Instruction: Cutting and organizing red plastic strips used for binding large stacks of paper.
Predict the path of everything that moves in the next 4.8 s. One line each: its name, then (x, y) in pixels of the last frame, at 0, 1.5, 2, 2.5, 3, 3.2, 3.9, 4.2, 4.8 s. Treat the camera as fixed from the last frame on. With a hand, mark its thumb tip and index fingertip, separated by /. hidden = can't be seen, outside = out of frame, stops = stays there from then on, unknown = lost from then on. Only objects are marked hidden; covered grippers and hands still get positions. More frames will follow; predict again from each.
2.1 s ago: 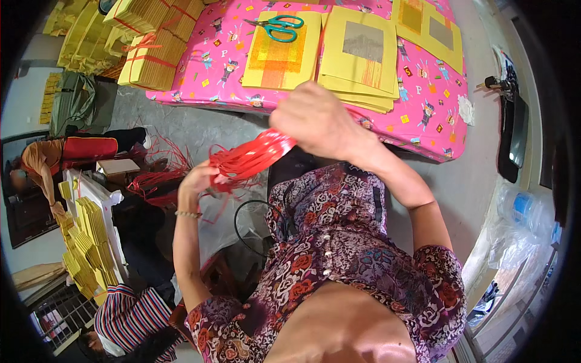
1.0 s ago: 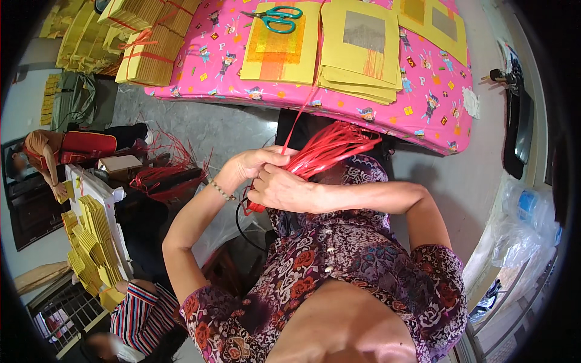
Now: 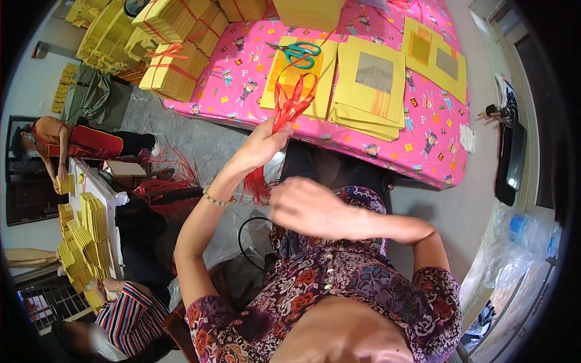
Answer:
bundle of red plastic strips: (272, 141) (263, 113) (194, 174) (202, 198) (271, 179) (278, 182) (261, 179) (277, 173) (247, 210)
left hand: (294, 123)/(291, 135) (273, 102)/(281, 99) (82, 149)/(113, 160) (153, 162)/(158, 156) (265, 156)/(268, 173) (287, 168)/(296, 190) (278, 171)/(278, 172) (275, 185)/(274, 188) (203, 270)/(208, 268)
right hand: (290, 221)/(277, 211) (292, 117)/(279, 91) (265, 186)/(265, 177) (288, 168)/(285, 161) (264, 192)/(268, 190) (259, 197)/(259, 194) (264, 214)/(247, 202) (286, 168)/(280, 160) (287, 168)/(284, 161)

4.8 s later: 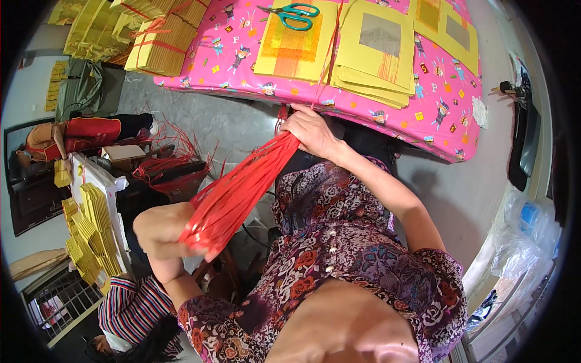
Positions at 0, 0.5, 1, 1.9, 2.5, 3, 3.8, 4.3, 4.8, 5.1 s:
bundle of red plastic strips: (245, 186) (262, 177) (319, 146) (297, 149) (282, 121) (275, 96) (200, 112) (161, 190) (171, 176) (235, 187)
left hand: (198, 257)/(204, 253) (213, 170)/(225, 159) (240, 146)/(261, 141) (327, 114)/(324, 124) (298, 119)/(297, 132) (289, 90)/(293, 76) (174, 84)/(204, 100) (32, 233)/(46, 249) (44, 227)/(36, 207) (231, 131)/(231, 120)
right hand: (290, 138)/(286, 130) (290, 153)/(294, 145) (276, 166)/(276, 162) (267, 196)/(267, 190) (328, 65)/(310, 40) (298, 76)/(285, 69) (257, 173)/(256, 152) (259, 146)/(256, 135) (297, 142)/(295, 135) (287, 140)/(286, 135)

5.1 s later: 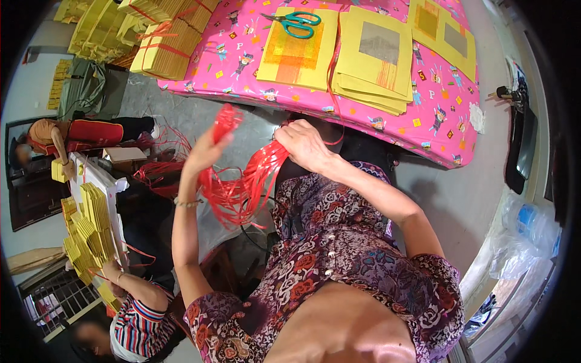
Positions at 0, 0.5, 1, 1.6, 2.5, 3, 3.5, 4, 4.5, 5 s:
bundle of red plastic strips: (234, 192) (274, 155) (282, 163) (270, 174) (261, 157) (266, 155) (311, 150) (298, 152) (276, 113) (261, 90)
left hand: (231, 137)/(231, 126) (278, 140)/(278, 162) (290, 177)/(282, 176) (300, 125)/(302, 127) (237, 178)/(240, 160) (215, 166)/(233, 150) (292, 141)/(302, 156) (327, 127)/(330, 129) (291, 107)/(289, 117) (279, 96)/(282, 105)
right hand: (286, 146)/(285, 141) (257, 176)/(255, 172) (261, 185)/(259, 179) (248, 223)/(247, 219) (303, 143)/(296, 134) (286, 144)/(288, 139) (269, 177)/(269, 173) (271, 195)/(270, 190) (334, 113)/(329, 104) (295, 57)/(303, 59)

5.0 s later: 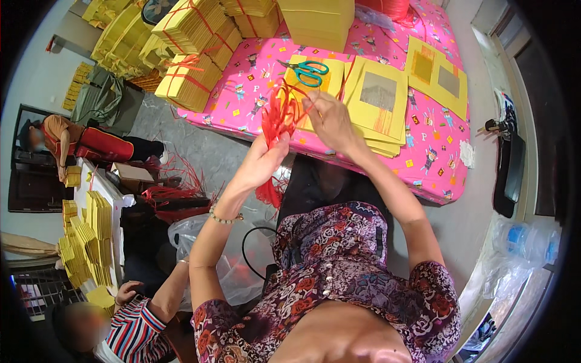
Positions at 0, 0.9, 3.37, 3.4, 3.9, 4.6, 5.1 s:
bundle of red plastic strips: (275, 132) (272, 123) (208, 202) (207, 206) (214, 219) (221, 236) (261, 199)
left hand: (290, 138)/(292, 146) (254, 74)/(269, 83) (214, 132)/(218, 147) (212, 135)/(216, 150) (228, 155)/(228, 161) (206, 171)/(206, 167) (259, 198)/(254, 160)
right hand: (306, 104)/(312, 106) (295, 128)/(291, 129) (254, 205)/(244, 199) (255, 204)/(247, 197) (257, 197)/(252, 195) (261, 190)/(256, 187) (271, 196)/(266, 191)

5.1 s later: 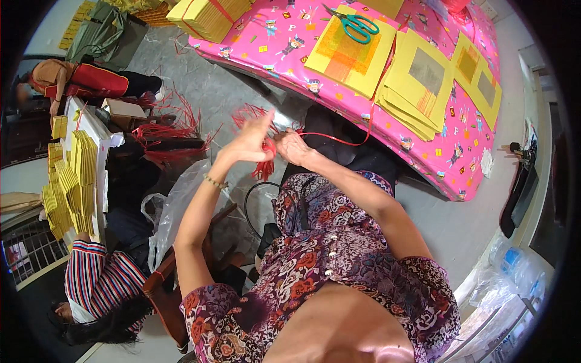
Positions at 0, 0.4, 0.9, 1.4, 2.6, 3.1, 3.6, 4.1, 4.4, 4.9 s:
bundle of red plastic strips: (267, 150) (272, 154) (266, 167) (242, 125) (229, 132) (282, 140) (296, 149) (296, 147) (297, 133) (304, 134)
left hand: (268, 148)/(270, 106) (280, 145)/(274, 104) (278, 158)/(280, 155) (231, 141)/(230, 144) (194, 151)/(198, 139) (214, 122)/(232, 106) (295, 148)/(292, 156) (330, 138)/(321, 141) (311, 137)/(303, 141) (319, 140)/(307, 144)
right hand: (278, 148)/(274, 142) (281, 146)/(279, 141) (284, 150)/(280, 138) (339, 162)/(336, 148) (314, 132)/(313, 124) (277, 148)/(278, 143) (259, 162)/(259, 156) (247, 200)/(245, 194) (276, 201)/(267, 191) (334, 109)/(333, 100)

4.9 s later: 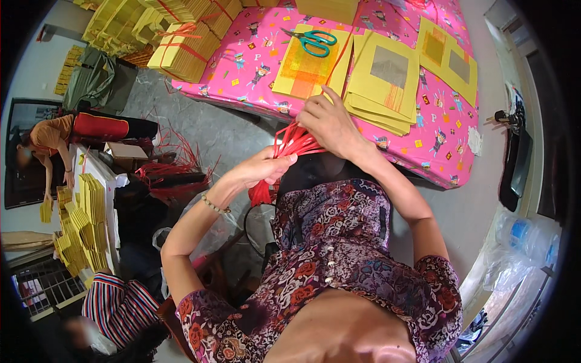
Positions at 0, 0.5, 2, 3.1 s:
bundle of red plastic strips: (281, 154) (285, 152) (302, 156) (287, 86)
left hand: (296, 157)/(286, 163) (279, 149)/(293, 162) (314, 160)/(306, 165) (291, 97)/(293, 81)
right hand: (306, 125)/(303, 117) (306, 144)/(304, 138) (312, 158)/(312, 141) (289, 100)/(287, 76)

